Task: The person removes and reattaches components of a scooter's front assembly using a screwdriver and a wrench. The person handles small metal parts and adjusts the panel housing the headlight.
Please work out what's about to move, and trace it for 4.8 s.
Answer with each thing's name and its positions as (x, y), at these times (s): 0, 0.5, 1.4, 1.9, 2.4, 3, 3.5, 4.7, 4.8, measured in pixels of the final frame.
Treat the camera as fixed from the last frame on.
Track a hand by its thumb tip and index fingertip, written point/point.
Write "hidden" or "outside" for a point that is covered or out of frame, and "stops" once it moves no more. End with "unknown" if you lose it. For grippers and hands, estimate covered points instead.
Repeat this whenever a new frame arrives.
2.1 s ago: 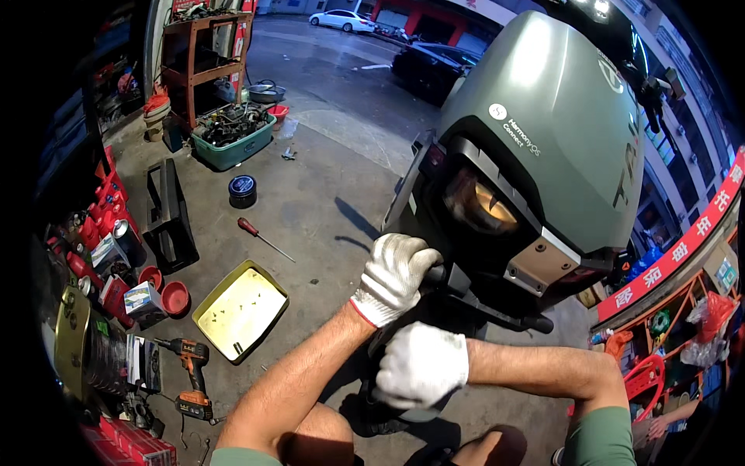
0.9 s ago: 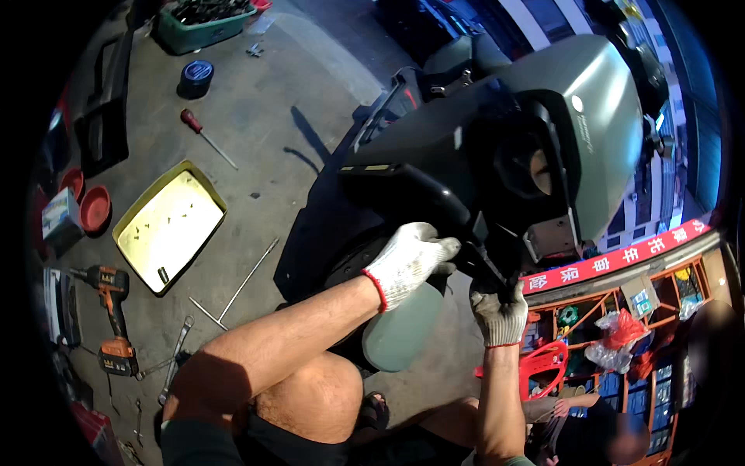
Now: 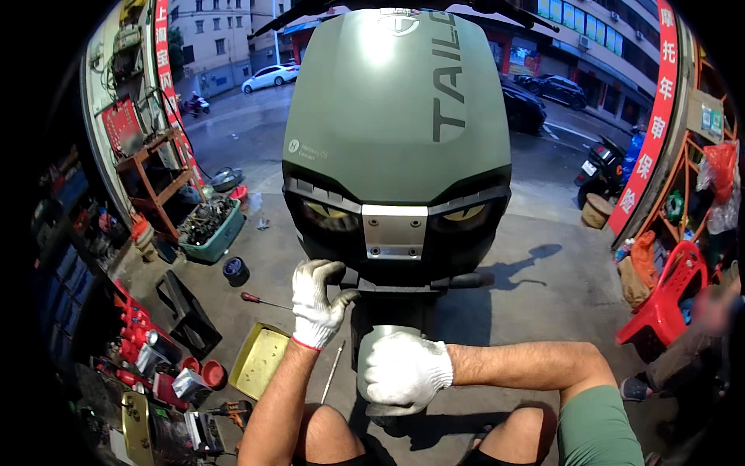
left hand: (351, 293)/(333, 269) (356, 293)/(338, 269) (353, 291)/(337, 268) (360, 289)/(345, 268) (304, 420)/(303, 417) (300, 435)/(300, 431) (273, 391)/(268, 388) (277, 348)/(275, 348) (277, 348)/(275, 347)
right hand: (381, 401)/(389, 386) (370, 378)/(375, 363) (372, 315)/(382, 299) (402, 391)/(414, 388) (408, 453)/(418, 443) (387, 457)/(387, 451) (379, 456)/(384, 451) (375, 446)/(383, 446) (376, 446)/(383, 446)

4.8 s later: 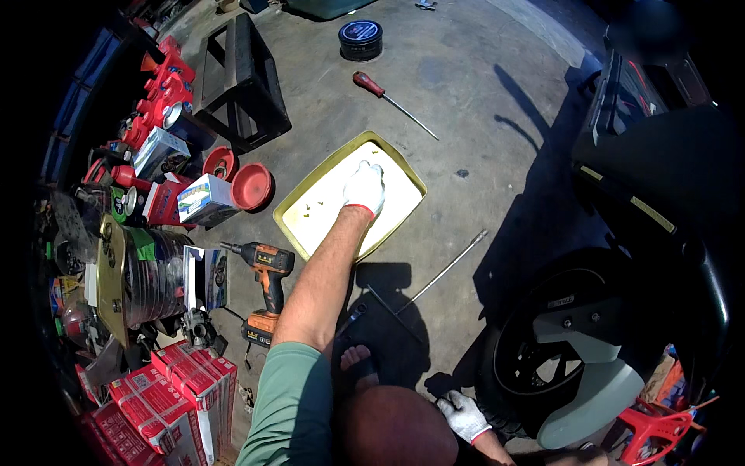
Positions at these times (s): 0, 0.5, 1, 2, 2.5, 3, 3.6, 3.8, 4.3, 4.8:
small silver wrench: (267, 380) (267, 380) (267, 380) (267, 380) (267, 380) (267, 380) (267, 380) (267, 380) (270, 374) (278, 365)
left hand: (379, 180)/(376, 176) (375, 165)/(377, 147) (347, 205)/(355, 194) (308, 213)/(305, 209) (318, 208)/(316, 207) (358, 193)/(358, 191) (351, 273)/(359, 276) (363, 356)/(371, 356) (271, 381)/(268, 379) (267, 364)/(264, 363)
right hand: (440, 401)/(444, 400) (444, 402)/(446, 400) (445, 402)/(447, 398) (444, 403)/(450, 402) (440, 404)/(448, 403) (444, 404)/(449, 402) (451, 417)/(457, 412) (456, 417)/(461, 413) (458, 411)/(462, 407) (429, 396)/(432, 391)

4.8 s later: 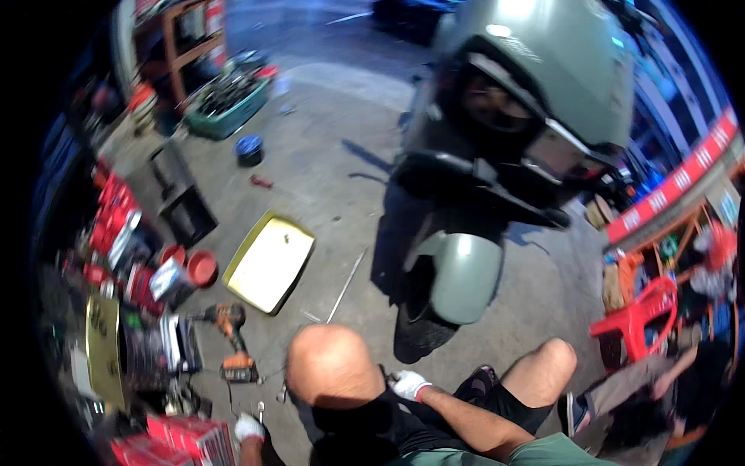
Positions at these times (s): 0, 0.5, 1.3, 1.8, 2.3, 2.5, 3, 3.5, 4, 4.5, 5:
silver hex key: hidden hidden (541, 299) (512, 304) (507, 303) (510, 303) (531, 270) (533, 257) (535, 259) (540, 257) (541, 261)
small metal screw: hidden hidden hidden (490, 282) (490, 278) (494, 279) (528, 246) (533, 228) (534, 228) (543, 229) (546, 227)
left hand: (251, 419)/(249, 421) (216, 366)/(210, 357) (513, 288)/(510, 290) (493, 268)/(493, 272) (493, 268)/(494, 274) (496, 269)/(498, 276) (527, 236)/(529, 242) (530, 229)/(534, 233) (529, 229)/(533, 233) (538, 245)/(538, 249) (539, 245)/(540, 248)
right hand: (387, 381)/(391, 381) (415, 333)/(412, 332) (536, 324)/(533, 325) (530, 325)/(531, 325) (519, 324)/(522, 324) (521, 325)/(524, 325) (532, 292)/(531, 296) (531, 278)/(531, 281) (536, 278)/(538, 279) (543, 283)/(543, 279) (553, 286)/(547, 279)

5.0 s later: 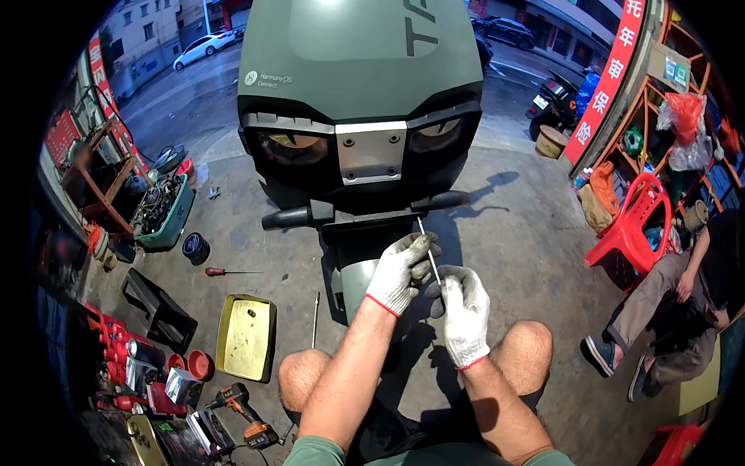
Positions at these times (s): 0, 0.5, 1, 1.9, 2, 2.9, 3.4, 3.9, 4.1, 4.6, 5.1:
silver hex key: (431, 255) (433, 254) (431, 253) (435, 253) (432, 254) (430, 249) (432, 252) (428, 252) (428, 250) (431, 247) (405, 274)
left hand: (424, 238)/(431, 238) (427, 241)/(434, 241) (425, 238)/(432, 238) (426, 232)/(434, 233) (424, 234)/(432, 233) (423, 233)/(433, 235) (430, 233)/(430, 244) (431, 232)/(430, 243) (426, 233)/(431, 239) (428, 230)/(431, 240) (346, 252)/(351, 242)
right hand: (449, 279)/(441, 273) (454, 275)/(444, 269) (444, 275)/(442, 267) (426, 282)/(430, 282) (426, 286)/(434, 283) (449, 273)/(434, 281) (437, 284)/(433, 281) (437, 287)/(445, 273) (435, 279)/(423, 279) (433, 269)/(431, 265) (414, 295)/(406, 298)

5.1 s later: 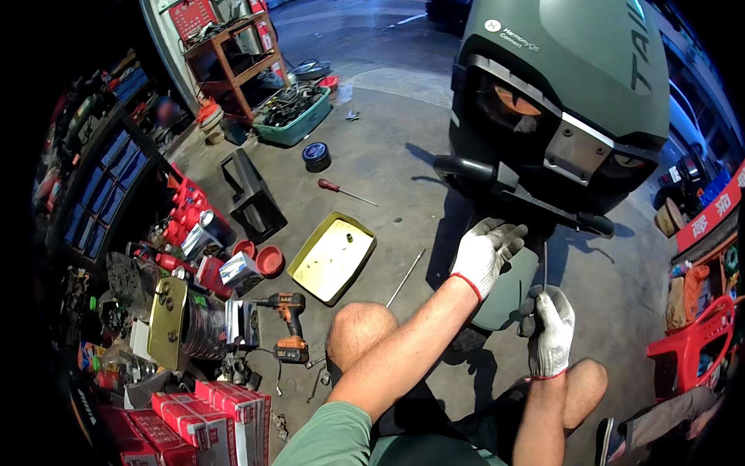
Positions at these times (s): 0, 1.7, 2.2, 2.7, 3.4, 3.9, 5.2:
silver hex key: (545, 270) (502, 265) (499, 244) (499, 228) (485, 224) (478, 223) (470, 220)
small metal screw: hidden (491, 237) (496, 219) (496, 200) (497, 196) (493, 195) (487, 193)
left hand: (496, 225)/(500, 218) (491, 224)/(494, 231) (492, 211)/(497, 214) (488, 198)/(493, 206) (446, 266)/(456, 282) (467, 267)/(462, 259) (459, 246)/(460, 255)
right hand: (543, 293)/(534, 292) (516, 290)/(506, 285) (502, 266)/(486, 257) (500, 253)/(484, 246) (479, 237)/(471, 239) (473, 228)/(466, 231) (460, 222)/(456, 221)

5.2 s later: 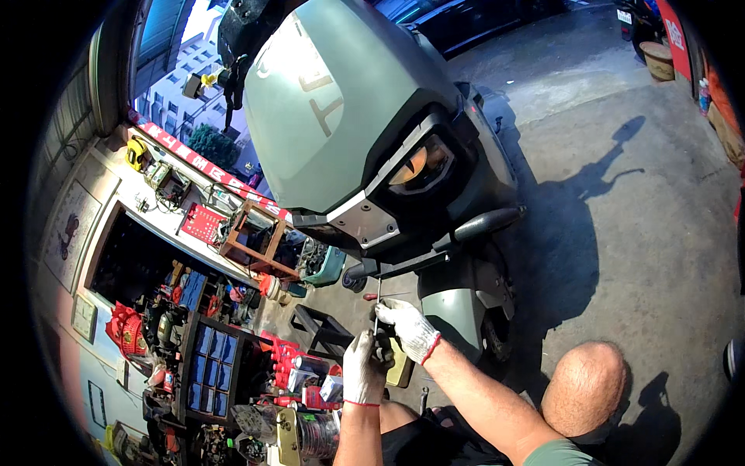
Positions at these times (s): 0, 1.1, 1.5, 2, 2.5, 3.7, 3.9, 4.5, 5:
left hand: (365, 331)/(376, 334) (379, 334)/(381, 335) (371, 333)/(374, 340) (380, 336)/(380, 335) (377, 331)/(377, 335) (381, 332)/(381, 331) (353, 334)/(386, 336) (368, 337)/(376, 335) (370, 329)/(385, 330)

